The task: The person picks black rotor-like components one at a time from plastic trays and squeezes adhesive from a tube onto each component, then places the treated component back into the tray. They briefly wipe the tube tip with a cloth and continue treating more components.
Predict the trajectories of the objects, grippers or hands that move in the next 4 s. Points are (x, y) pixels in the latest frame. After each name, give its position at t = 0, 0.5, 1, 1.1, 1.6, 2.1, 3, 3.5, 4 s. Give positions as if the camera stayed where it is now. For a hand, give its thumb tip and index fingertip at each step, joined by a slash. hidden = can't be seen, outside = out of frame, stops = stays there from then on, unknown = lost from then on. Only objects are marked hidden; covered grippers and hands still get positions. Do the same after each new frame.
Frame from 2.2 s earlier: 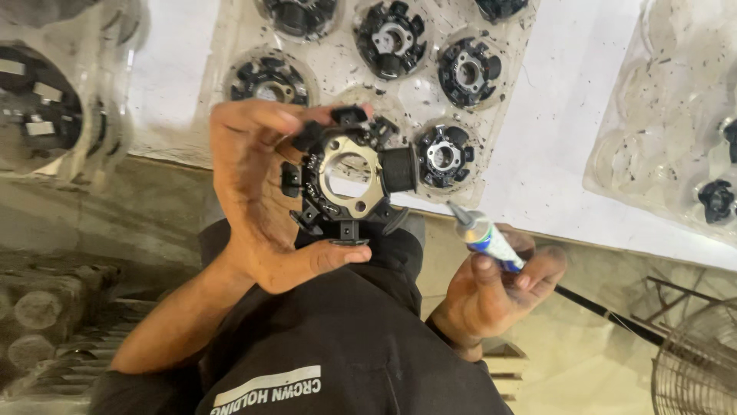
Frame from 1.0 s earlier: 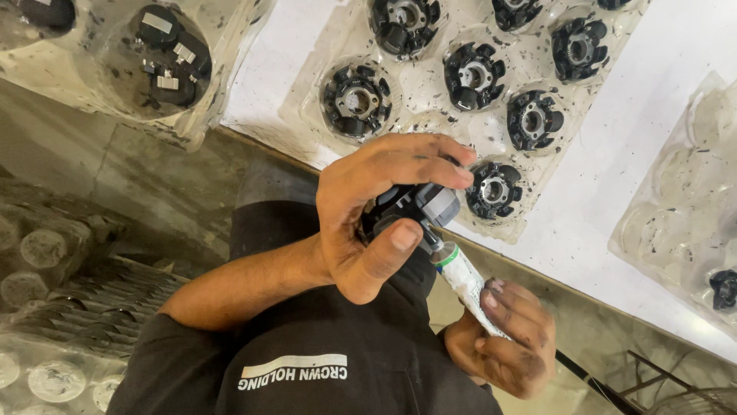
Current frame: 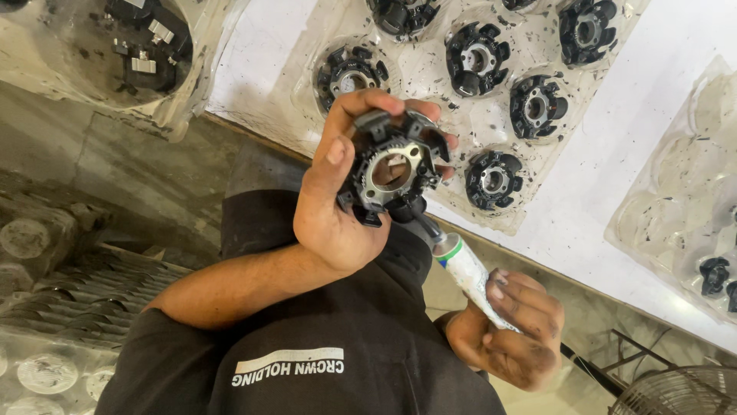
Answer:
adhesive tube: (465, 270) (474, 262) (469, 260) (467, 260) (537, 271) (602, 296) (488, 268) (486, 281) (481, 276)
black rotor component: (391, 169) (397, 174) (397, 172) (396, 171) (435, 133) (427, 124) stops
black rotor component: (493, 180) (493, 180) (493, 180) (493, 180) (493, 180) (493, 180) (452, 163) (452, 219) (444, 203)
left hand: (342, 146)/(391, 122) (350, 143)/(404, 132) (352, 134)/(408, 131) (350, 133)/(406, 134) (441, 92)/(454, 91) (487, 209)/(476, 185) (432, 201)/(479, 104) (466, 241)/(496, 185) (459, 216)/(482, 174)
right hand: (483, 276)/(497, 323) (487, 276)/(494, 318) (484, 266)/(495, 315) (477, 266)/(491, 314) (540, 290)/(562, 331) (597, 312)/(603, 359) (503, 273)/(526, 317) (507, 281)/(514, 333) (503, 274)/(508, 329)

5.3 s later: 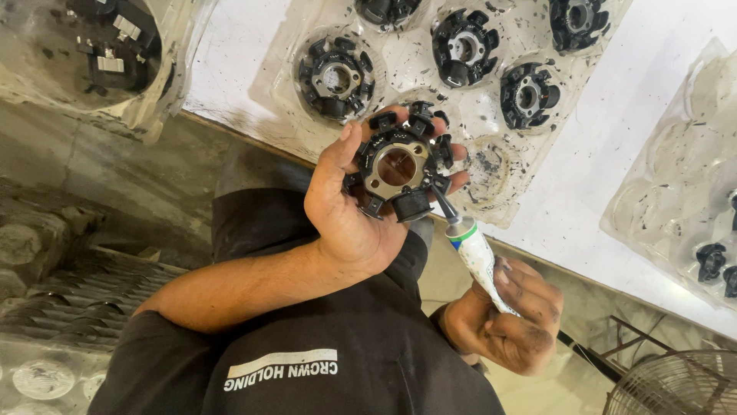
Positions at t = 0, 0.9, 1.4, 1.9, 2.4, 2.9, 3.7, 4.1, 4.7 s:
adhesive tube: (476, 254) (570, 287) (583, 290) (570, 266) (476, 257) (477, 261) (477, 261) (490, 257) (484, 248)
black rotor component: (397, 166) (482, 148) (487, 171) stops
black rotor component: (529, 96) (529, 96) (529, 96) (525, 196) (458, 201) (453, 204) (442, 186) (426, 169) (426, 162)
left hand: (343, 127)/(402, 124) (488, 110)/(499, 108) (519, 116)/(507, 84) (523, 220)/(521, 181) (456, 234)/(497, 159) (467, 223)/(491, 179) (452, 194)/(477, 155) (384, 137)/(428, 120) (384, 125)/(432, 118)
right hand: (487, 259)/(499, 311) (570, 305)/(579, 353) (579, 312)/(585, 350) (561, 287)/(573, 311) (481, 265)/(511, 313) (498, 265)/(504, 318) (500, 266)/(503, 323) (506, 265)/(511, 316) (500, 254)/(505, 307)

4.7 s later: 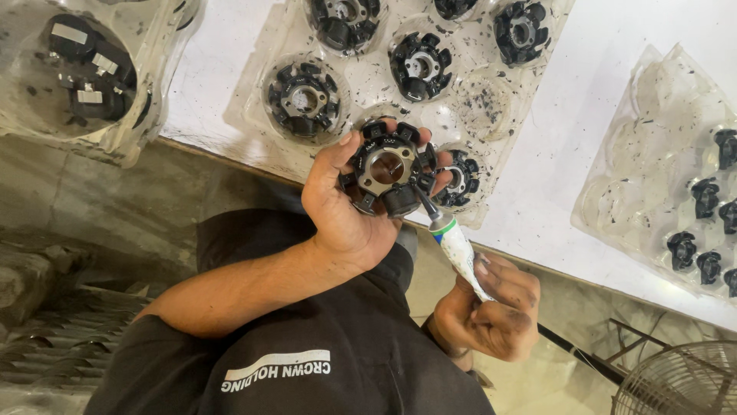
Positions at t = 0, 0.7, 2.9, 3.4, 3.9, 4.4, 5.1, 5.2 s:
adhesive tube: (456, 248) (509, 258) (352, 188) (176, 130) (228, 146) (227, 177) (238, 216) (241, 201)
black rotor component: (388, 168) (463, 80) (478, 102) stops
gray cloth: hidden hidden hidden outside (45, 114) (86, 165) (86, 221) (95, 201)
left hand: (347, 137)/(392, 129) (469, 43)/(478, 41) unknown
right hand: (471, 253)/(481, 303) (513, 276)/(538, 316) (365, 200)/(400, 239) (224, 149)/(268, 180) (259, 153)/(306, 165) (250, 189)/(262, 142) (310, 212)/(280, 174) (298, 210)/(291, 163)

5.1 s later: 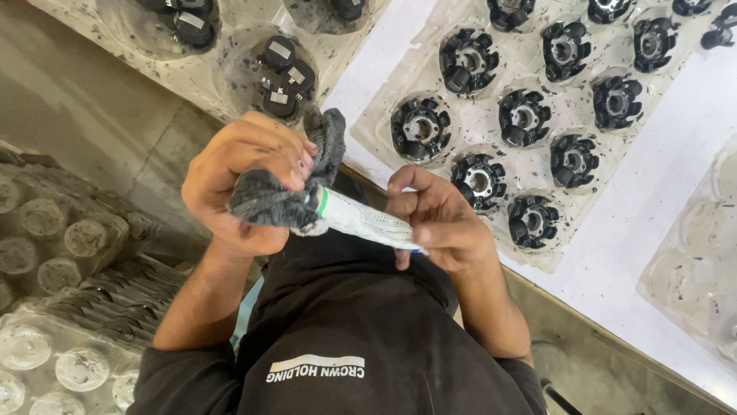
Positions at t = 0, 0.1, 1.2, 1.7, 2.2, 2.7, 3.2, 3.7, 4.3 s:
adhesive tube: (355, 218) (357, 206) (387, 195) (377, 220) (384, 207) (388, 199) (395, 201) (386, 220) (377, 227)
gray cloth: (280, 196) (285, 182) (337, 161) (340, 172) (319, 188) (344, 214) (359, 250) (325, 186) (321, 176)
left hand: (299, 201)/(293, 170) (296, 176)/(295, 160) (352, 174)/(350, 162) (359, 174)/(355, 174) (333, 189)/(340, 173) (359, 197)/(361, 194) (381, 231)/(371, 214) (339, 196)/(342, 173) (344, 179)/(343, 172)
right hand: (419, 227)/(396, 189) (405, 223)/(406, 182) (390, 200)/(404, 182) (393, 212)/(367, 221) (425, 216)/(414, 203) (406, 211)/(431, 180) (405, 201)/(431, 169) (401, 253)/(397, 225) (390, 256)/(378, 258)

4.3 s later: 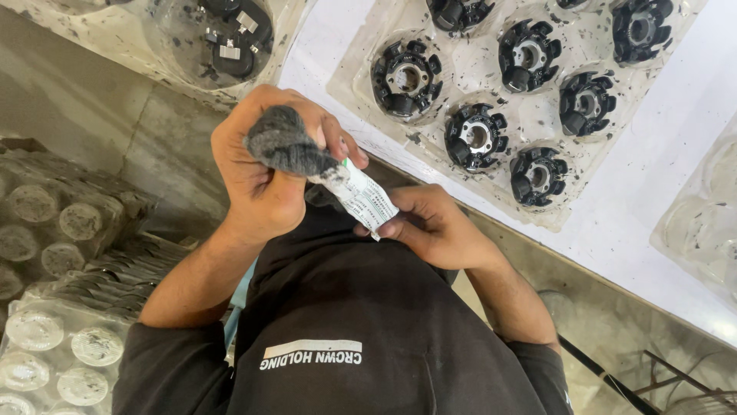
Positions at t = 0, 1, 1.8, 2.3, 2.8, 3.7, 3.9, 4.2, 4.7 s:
gray cloth: (286, 143) (300, 147) (319, 151) (315, 142) (309, 130) (312, 136) (311, 122) (303, 115) (309, 76)
left hand: (312, 145)/(313, 136) (318, 162)/(326, 142) (334, 167)/(341, 146) (332, 159)/(337, 145) (325, 149)/(331, 140) (327, 153)/(333, 140) (325, 135)/(331, 131) (316, 131)/(326, 129) (309, 95)/(341, 92)
right hand: (382, 224)/(369, 228) (379, 224)/(369, 229) (372, 231)/(371, 231) (375, 218)/(368, 223) (396, 201)/(374, 214) (379, 223)/(377, 222) (376, 214)/(369, 220) (374, 219)/(365, 219) (385, 275)/(388, 259)

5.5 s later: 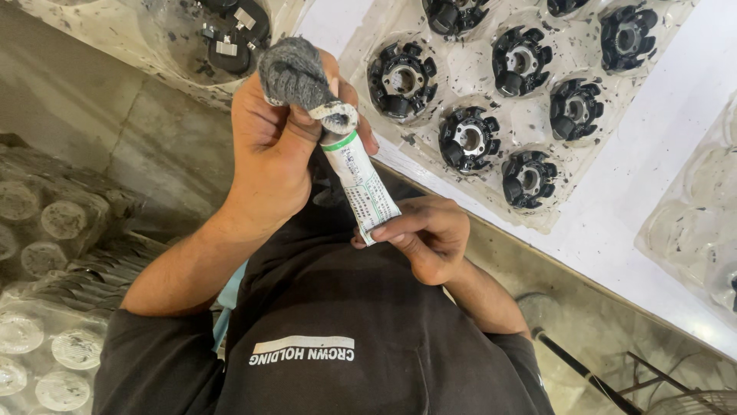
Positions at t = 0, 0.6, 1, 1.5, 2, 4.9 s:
adhesive tube: (360, 184) (376, 213) (372, 227) (382, 229) (388, 203) (562, 161)
gray cloth: (298, 77) (339, 99) (317, 116) (309, 210) (311, 186) hidden
left hand: (308, 110)/(334, 110) (341, 116)/(370, 118) (325, 142)/(347, 144) (330, 223)/(343, 182) (318, 173)/(324, 164) outside
right hand: (389, 233)/(379, 234) (370, 294)/(370, 271) (375, 318)/(367, 271) (375, 258)/(381, 207) (391, 218)/(421, 183) (576, 189)/(576, 156)

